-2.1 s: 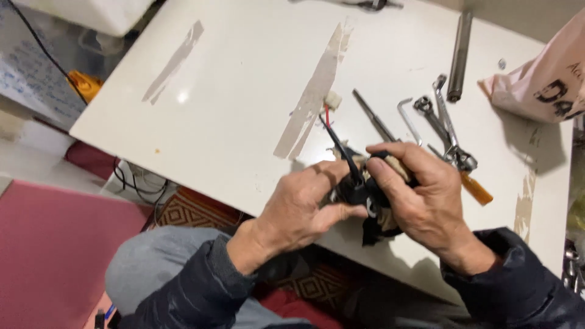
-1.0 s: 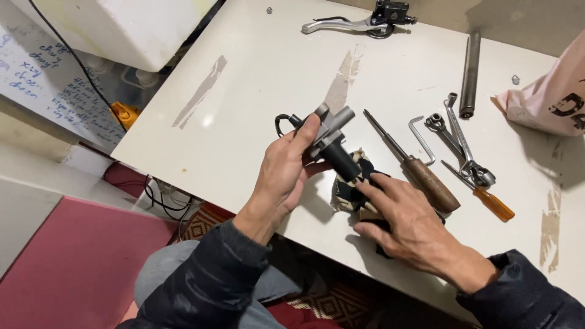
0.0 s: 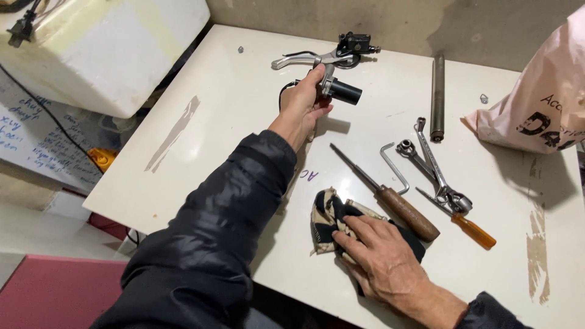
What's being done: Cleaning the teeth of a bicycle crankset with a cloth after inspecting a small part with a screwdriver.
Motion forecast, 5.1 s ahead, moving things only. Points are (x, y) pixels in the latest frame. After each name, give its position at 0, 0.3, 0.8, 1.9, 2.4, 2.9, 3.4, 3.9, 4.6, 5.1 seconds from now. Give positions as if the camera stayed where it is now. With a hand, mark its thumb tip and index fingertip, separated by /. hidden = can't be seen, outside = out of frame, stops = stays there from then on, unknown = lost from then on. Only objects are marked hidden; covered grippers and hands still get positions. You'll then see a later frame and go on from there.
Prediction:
black and silver ignition lock with wires: (331, 87) (348, 72) (364, 51) (349, 68) (345, 77) (349, 67) (354, 64) (341, 64) stops
black and beige checkered cloth: (352, 228) (354, 226) (357, 225) (355, 225) (357, 223) (357, 223) (359, 224) (356, 222) (352, 221) (338, 223)
left hand: (321, 68)/(324, 82) (340, 56)/(341, 68) (351, 46)/(352, 51) (342, 76)/(327, 82) (348, 90)/(331, 50) (346, 79)/(344, 55) (344, 79)/(348, 49) (336, 85)/(336, 49) (251, 212)/(241, 190) (256, 216)/(237, 198)
right hand: (345, 262)/(335, 234) (343, 262)/(336, 235) (347, 259)/(339, 235) (346, 259)/(340, 236) (346, 257)/(339, 236) (347, 255)/(340, 234) (349, 256)/(342, 233) (346, 255)/(340, 232) (345, 253)/(338, 227) (329, 248)/(324, 225)

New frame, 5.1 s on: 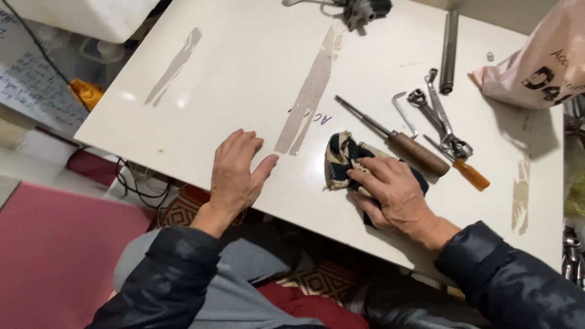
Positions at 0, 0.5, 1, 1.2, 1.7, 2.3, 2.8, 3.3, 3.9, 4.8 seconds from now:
black and beige checkered cloth: (361, 169) (384, 157) (325, 185) (347, 148) (308, 182) (379, 147) (381, 152) (388, 153) (391, 154) (401, 170)
left hand: (279, 158)/(261, 140) (278, 157)/(264, 146) (272, 154)/(260, 139) (269, 155)/(259, 142) (261, 154)/(252, 137) (271, 156)/(262, 144) (268, 156)/(258, 145) (276, 164)/(265, 150) (288, 259)/(284, 245) (313, 259)/(298, 250)
right hand: (350, 191)/(348, 171) (376, 168)/(372, 152) (307, 208)/(304, 181) (336, 176)/(330, 145) (294, 205)/(287, 183) (364, 162)/(365, 148) (366, 171)/(369, 150) (374, 171)/(378, 152) (373, 177)/(378, 158) (569, 280)/outside

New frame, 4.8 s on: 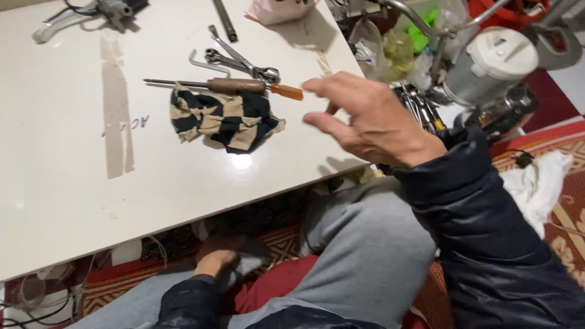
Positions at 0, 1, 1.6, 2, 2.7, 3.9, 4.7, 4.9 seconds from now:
pink printed plastic bag: (279, 9) (279, 9) (279, 9) (279, 9) outside (400, 7) (373, 37) (373, 37)
left hand: (241, 240)/(229, 243) (314, 260)/(319, 245) (423, 275)/(442, 267) (316, 275)/(329, 250) (189, 166)/(188, 163) unknown
right hand: (310, 116)/(304, 87) outside outside outside outside (400, 9)/(403, 6) (358, 59)/(379, 47) (380, 63)/(393, 57)

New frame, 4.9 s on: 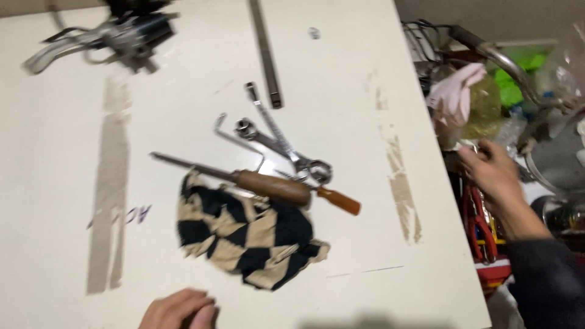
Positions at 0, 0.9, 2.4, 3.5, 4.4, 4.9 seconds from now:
silver offset ring wrench: (275, 133) (275, 133) (275, 133) (275, 133) (264, 117) (280, 120)
left hand: (212, 311)/(209, 307) outside outside outside outside outside
right hand: (462, 153)/(479, 142) (432, 236)/(450, 217) (444, 242)/(449, 223) (436, 249)/(466, 224) (279, 155)/(298, 146) (299, 145)/(303, 140)

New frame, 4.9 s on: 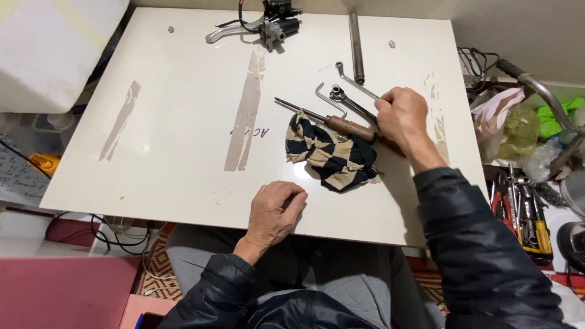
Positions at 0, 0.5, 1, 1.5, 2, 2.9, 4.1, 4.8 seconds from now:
silver offset ring wrench: (366, 90) (370, 153) (423, 156) (418, 151) (426, 152) stops
left hand: (306, 191)/(303, 196) (310, 194)/(307, 197) (312, 195)/(309, 197) (309, 198)/(309, 195) (308, 197)/(305, 194) (303, 197)/(300, 195) (275, 202)/(270, 201) unknown
right hand: (378, 105)/(380, 105) (387, 172)/(388, 170) (434, 176)/(435, 176) (431, 170)/(429, 172) (423, 174)/(438, 163) (462, 265)/(471, 258) (447, 246)/(467, 254) outside

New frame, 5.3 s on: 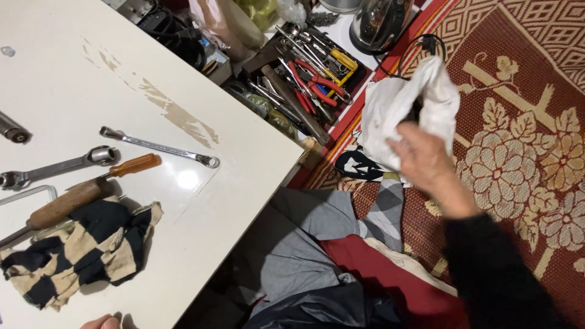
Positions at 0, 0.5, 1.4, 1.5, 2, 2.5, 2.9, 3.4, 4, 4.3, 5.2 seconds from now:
white woven sack: (409, 114) (396, 144) (362, 168) (367, 170) (377, 166) (375, 171) (377, 173) (375, 172) (359, 179) (282, 270) (282, 270)
bundle of metal spokes: hidden hidden hidden (380, 174) (383, 164) (385, 155) (383, 151) (416, 166) (439, 146) (258, 77) (151, 104)
right hand: (394, 144)/(405, 150) (369, 197)/(363, 199) (381, 189)/(387, 151) (408, 181)/(402, 147) (380, 176)/(383, 171) (394, 166)/(397, 156) (388, 162)/(393, 156) (453, 187)/(443, 175) (510, 193)/(488, 194) (330, 126)/(326, 128) (206, 143)/(213, 105)

